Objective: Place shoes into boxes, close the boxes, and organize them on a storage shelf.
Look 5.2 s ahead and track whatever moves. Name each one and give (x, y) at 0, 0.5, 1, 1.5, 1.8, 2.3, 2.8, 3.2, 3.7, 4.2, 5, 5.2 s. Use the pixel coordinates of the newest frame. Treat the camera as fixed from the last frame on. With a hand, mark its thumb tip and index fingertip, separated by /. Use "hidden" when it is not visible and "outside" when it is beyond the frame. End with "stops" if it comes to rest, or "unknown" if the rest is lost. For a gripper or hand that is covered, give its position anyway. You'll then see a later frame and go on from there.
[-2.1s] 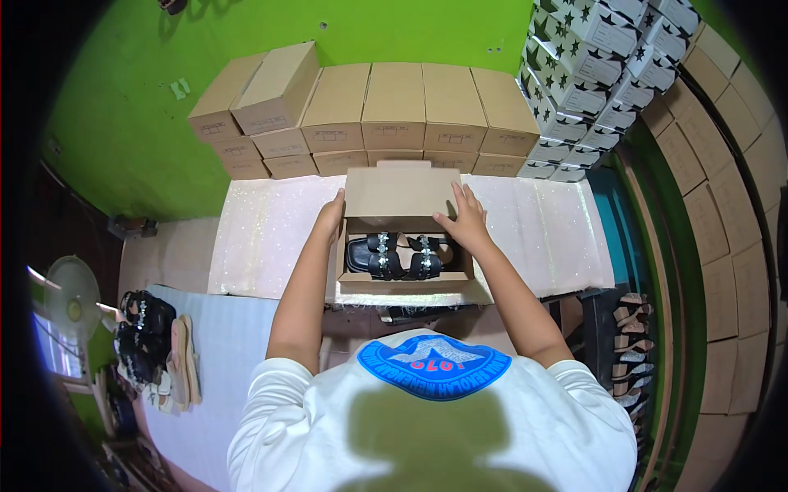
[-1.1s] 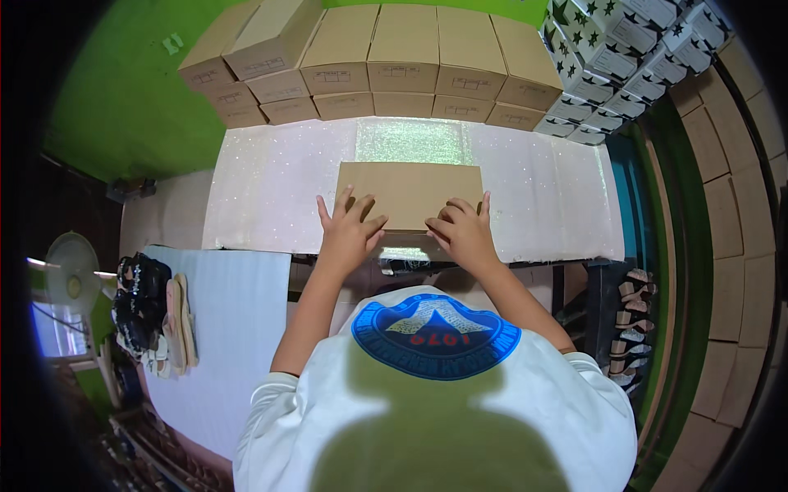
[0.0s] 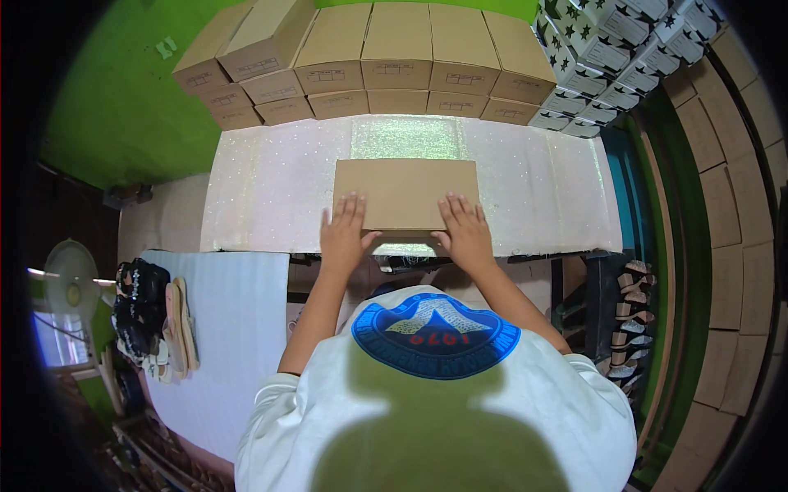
brown cardboard shoebox: (406, 198) (406, 198) (408, 185) (409, 164) (406, 157) (407, 178) (411, 196) (460, 244) (524, 329) (632, 429) hidden hidden
left hand: (377, 234)/(364, 198) (357, 231)/(340, 201) (352, 179)/(337, 170) (369, 193)/(356, 132) (364, 193)/(356, 128) (356, 204)/(352, 152) (353, 233)/(358, 193) (391, 274)/(401, 246) (441, 346)/(471, 341) (544, 445)/(578, 469) unknown
right hand: (435, 234)/(440, 201) (456, 229)/(468, 200) (464, 180)/(472, 154) (451, 195)/(448, 135) (449, 183)/(444, 132) (452, 205)/(444, 159) (464, 221)/(450, 194) (506, 278)/(499, 259) (556, 356)/(561, 349) (646, 417)/(655, 434) unknown

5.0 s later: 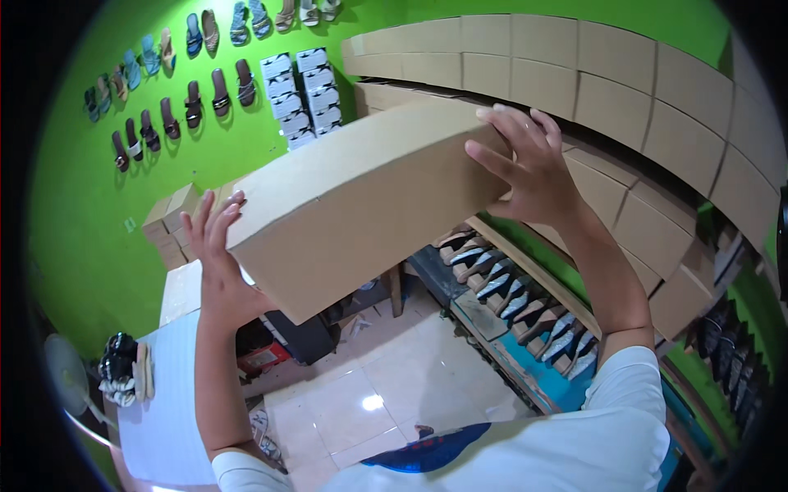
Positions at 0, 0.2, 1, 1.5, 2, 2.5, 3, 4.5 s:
brown cardboard shoebox: (363, 197) (389, 173) (649, 32) (683, 44) (681, 41) (677, 25) (676, 20) (688, 30)
left hand: (300, 280)/(233, 200) (318, 262)/(225, 171) unknown
right hand: (489, 200)/(463, 146) (537, 162)/(515, 92) unknown

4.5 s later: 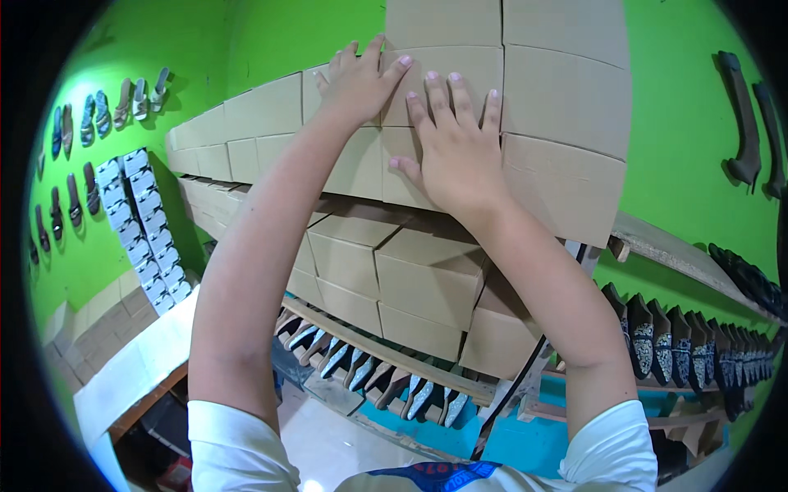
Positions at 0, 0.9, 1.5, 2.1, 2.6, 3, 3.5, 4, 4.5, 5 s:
left hand: (411, 62)/(372, 36) (309, 476)/(277, 455) outside/(201, 491) (164, 473)/(155, 465) (133, 432)/(129, 427) (106, 396)/(104, 393) unknown
right hand: (401, 155)/(417, 96) (337, 452)/(317, 424) (222, 472)/(202, 449) (171, 436)/(159, 418) (134, 403)/(126, 390) (132, 376)/(128, 365) (76, 361)/(68, 353) unknown

